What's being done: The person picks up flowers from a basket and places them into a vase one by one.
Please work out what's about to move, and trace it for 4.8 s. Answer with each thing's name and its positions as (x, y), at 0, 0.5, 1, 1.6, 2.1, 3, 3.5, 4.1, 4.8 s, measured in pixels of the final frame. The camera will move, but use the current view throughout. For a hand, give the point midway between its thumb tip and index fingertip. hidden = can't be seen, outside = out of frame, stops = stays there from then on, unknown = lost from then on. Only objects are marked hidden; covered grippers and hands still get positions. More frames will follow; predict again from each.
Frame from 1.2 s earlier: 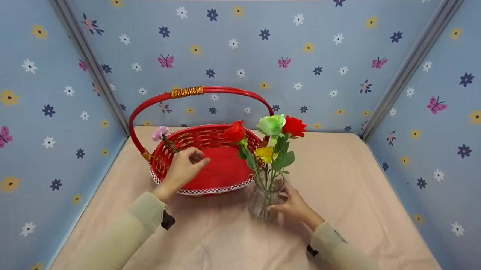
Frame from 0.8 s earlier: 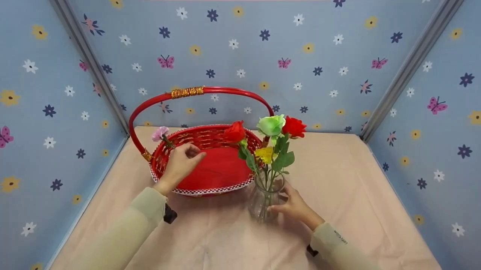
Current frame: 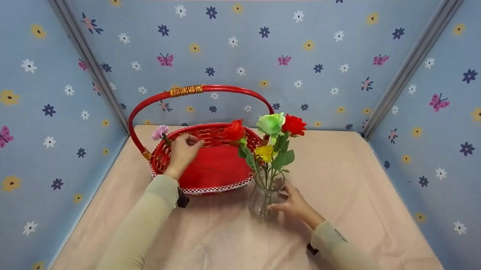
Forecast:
pink carnation: (165, 139) (165, 139) (165, 139) (165, 139) (165, 139) (176, 123) (184, 118) (209, 110) (221, 113)
left hand: (196, 138) (196, 137) (199, 151) (196, 161) (196, 161) (187, 153) (189, 150) (190, 144) (187, 143)

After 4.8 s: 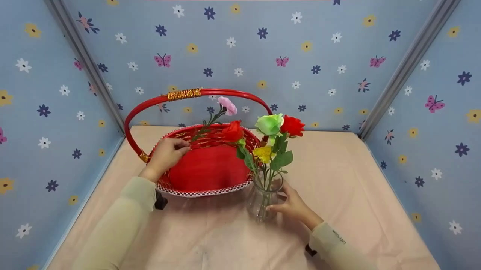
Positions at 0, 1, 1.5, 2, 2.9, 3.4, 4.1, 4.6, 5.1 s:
pink carnation: (219, 114) (225, 108) (232, 98) (239, 90) (247, 80) (251, 95) (246, 114) (240, 122) (248, 129)
left hand: (185, 143) (189, 140) (202, 140) (215, 139) (244, 140) (257, 153) (257, 161) (257, 165) (259, 172)

